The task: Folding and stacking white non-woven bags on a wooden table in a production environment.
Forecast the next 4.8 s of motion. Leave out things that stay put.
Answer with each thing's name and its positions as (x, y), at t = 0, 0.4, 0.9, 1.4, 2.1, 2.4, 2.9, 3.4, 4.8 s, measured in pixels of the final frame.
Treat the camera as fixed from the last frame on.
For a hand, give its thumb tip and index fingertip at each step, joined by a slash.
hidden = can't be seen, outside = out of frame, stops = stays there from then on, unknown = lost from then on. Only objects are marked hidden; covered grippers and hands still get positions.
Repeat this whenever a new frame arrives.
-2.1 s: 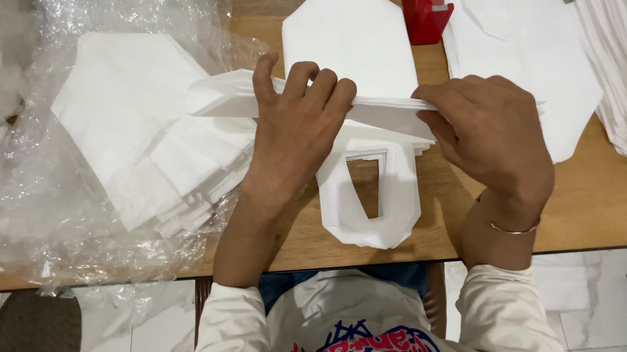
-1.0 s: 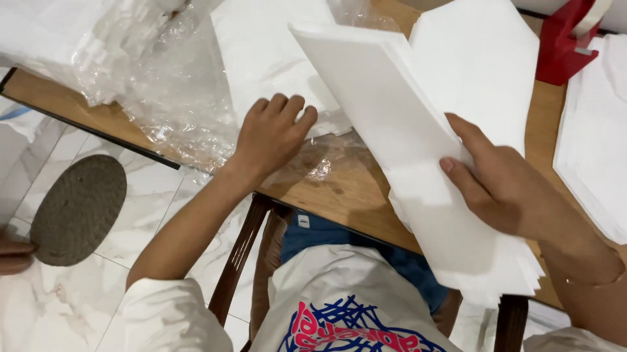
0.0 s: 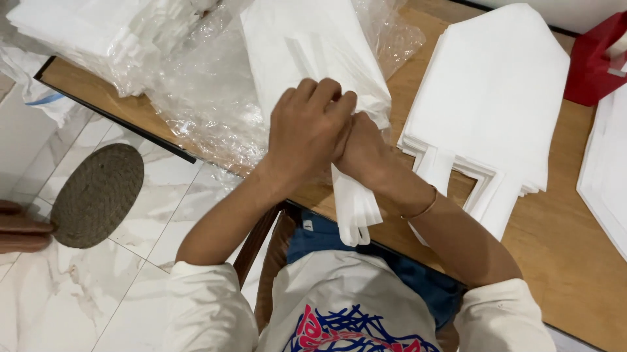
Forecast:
bundle of white non-woven bags: (333, 137) (342, 126) (332, 130) (323, 126) (311, 91) (310, 74) (307, 62) (302, 52) (344, 55)
left hand: (350, 114)/(348, 113) (369, 211)/(365, 179) (358, 206)/(356, 159) (344, 217)/(367, 186) (328, 174)/(339, 140) (347, 158)/(338, 124) (328, 147)/(325, 115) (312, 135)/(324, 99) (450, 151)/(455, 138)
right hand: (328, 135)/(331, 104) (348, 121)/(364, 86) (383, 130)/(386, 93) (369, 137)/(380, 106) (354, 176)/(346, 142) (355, 153)/(354, 126) (337, 148)/(344, 103) (337, 148)/(343, 98) (503, 171)/(516, 148)

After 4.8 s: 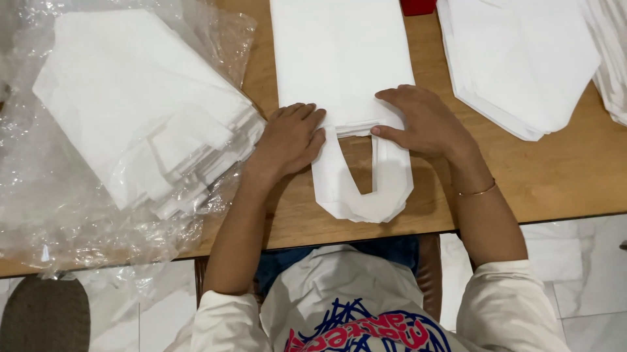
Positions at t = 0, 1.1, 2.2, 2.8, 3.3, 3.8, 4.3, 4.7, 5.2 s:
bundle of white non-woven bags: (343, 54) (353, 68) (366, 38) (388, 5) (409, 17) (399, 43) (391, 42) (371, 67) (361, 72)
left hand: (324, 130)/(325, 112) (295, 96)/(300, 84) (318, 39)/(302, 37) (385, 99)/(381, 23) (355, 72)/(399, 24) (358, 110)/(398, 75) (357, 92)/(367, 17) (354, 76)/(367, 18) (355, 75)/(355, 65)
right hand: (374, 128)/(377, 98) (400, 103)/(414, 76) (438, 36)/(440, 20) (434, 10)/outside (425, 33)/outside outside (431, 50)/outside (386, 120)/(377, 49) (375, 102)/(371, 74)

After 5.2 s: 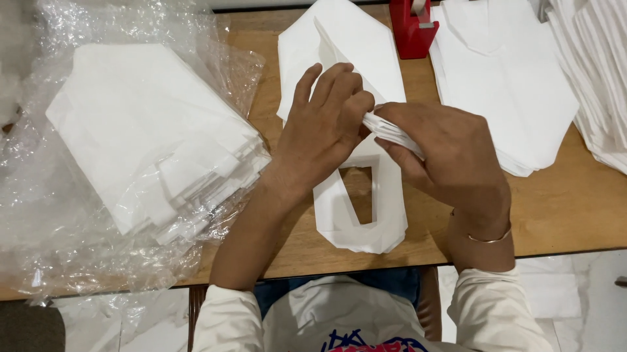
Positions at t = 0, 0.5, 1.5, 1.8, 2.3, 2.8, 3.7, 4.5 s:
bundle of white non-woven bags: (364, 108) (447, 102) (415, 120) (405, 109) (412, 104) (408, 89) (363, 102) (315, 117)
left hand: (363, 111)/(364, 103) (374, 121)/(351, 78) (370, 120)/(347, 122) (328, 98)/(349, 118) (346, 115)/(314, 114) (313, 96)/(295, 98) (279, 105)/(308, 89) (273, 93)/(294, 106)
right hand: (383, 137)/(380, 112) (554, 100)/(586, 76) (507, 120)/(526, 99) (464, 110)/(509, 93) (500, 90)/(543, 69) (520, 65)/(555, 37) (404, 91)/(412, 102) (353, 140)/(343, 113)

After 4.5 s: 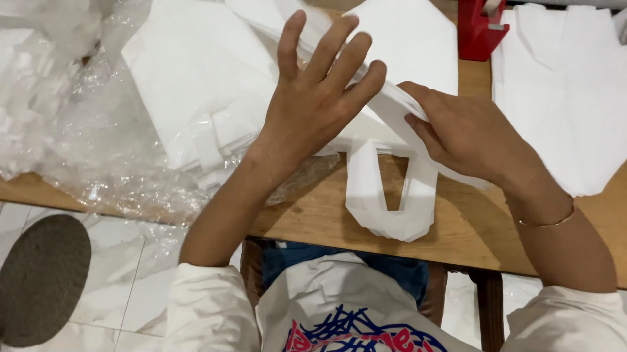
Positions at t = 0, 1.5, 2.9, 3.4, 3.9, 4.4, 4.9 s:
bundle of white non-woven bags: (377, 93) (271, 173) (248, 158) (245, 155) (244, 150) (241, 142) (219, 123)
clear plastic packing bag: (211, 98) (207, 105) (207, 113) stops
left hand: (351, 58)/(369, 73) (219, 123)/(220, 126) (298, 249)/(272, 191) (299, 181)/(283, 149) (296, 159)/(283, 119) (288, 123)/(269, 95) (280, 204)/(274, 161)
right hand: (410, 121)/(405, 94) (274, 172)/(265, 146) (269, 138)/(281, 108) (300, 152)/(291, 125) (297, 165)/(301, 119) (312, 185)/(307, 153) (312, 146)/(315, 128)

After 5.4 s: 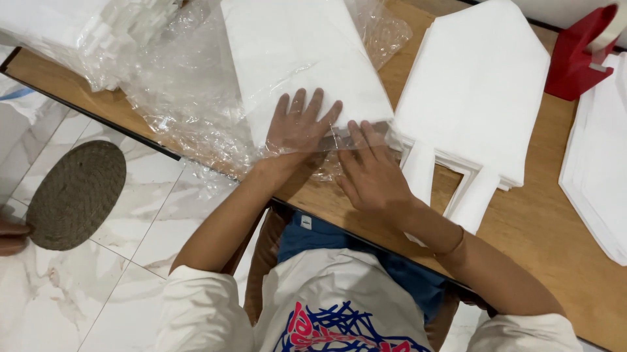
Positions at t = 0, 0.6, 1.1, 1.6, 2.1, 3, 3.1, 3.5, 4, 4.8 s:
bundle of white non-woven bags: (309, 64) (296, 55) (298, 56) (293, 50) (291, 52) (299, 49) stops
left hand: (335, 135)/(340, 103) (321, 168)/(315, 127) (323, 166)/(314, 123) (320, 169)/(306, 125) (316, 171)/(304, 128) (327, 191)/(323, 148) (348, 210)/(353, 169) (486, 175)/(504, 130) (431, 168)/(438, 136) (427, 126)/(441, 123)
right hand: (337, 176)/(337, 142) (324, 157)/(325, 116) (324, 150)/(324, 113) (324, 146)/(332, 107) (315, 144)/(327, 99) (340, 184)/(336, 141) (367, 195)/(357, 159) (511, 137)/(520, 121) (484, 157)/(496, 141) (508, 153)/(501, 142)

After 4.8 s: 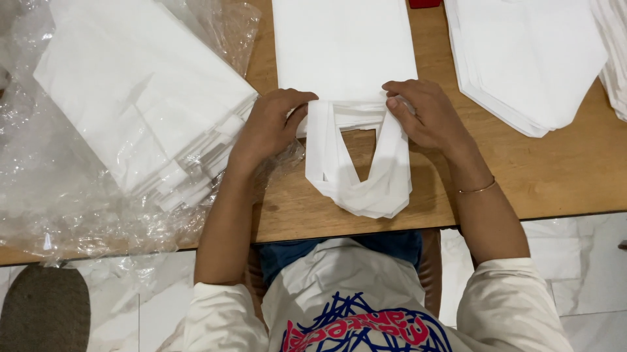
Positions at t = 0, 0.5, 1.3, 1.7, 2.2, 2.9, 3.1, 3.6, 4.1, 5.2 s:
bundle of white non-woven bags: (345, 49) (367, 45) (374, 34) outside (394, 22) (408, 38) (393, 63) (384, 77) (429, 72) (384, 57)
left hand: (307, 110)/(318, 99) (295, 26)/(315, 14) (319, 24)/(298, 21) (397, 74)/outside (344, 79)/(409, 29) (386, 100)/(397, 16) (380, 91)/outside (370, 81)/(370, 63) (362, 78)/(349, 37) (298, 54)/(318, 56)
right hand: (390, 100)/(381, 90) (422, 56)/(435, 27) (437, 39)/(447, 17) outside outside (473, 34)/outside (451, 89)/(450, 28) (392, 107)/(414, 56) (526, 64)/(533, 57) (397, 71)/outside

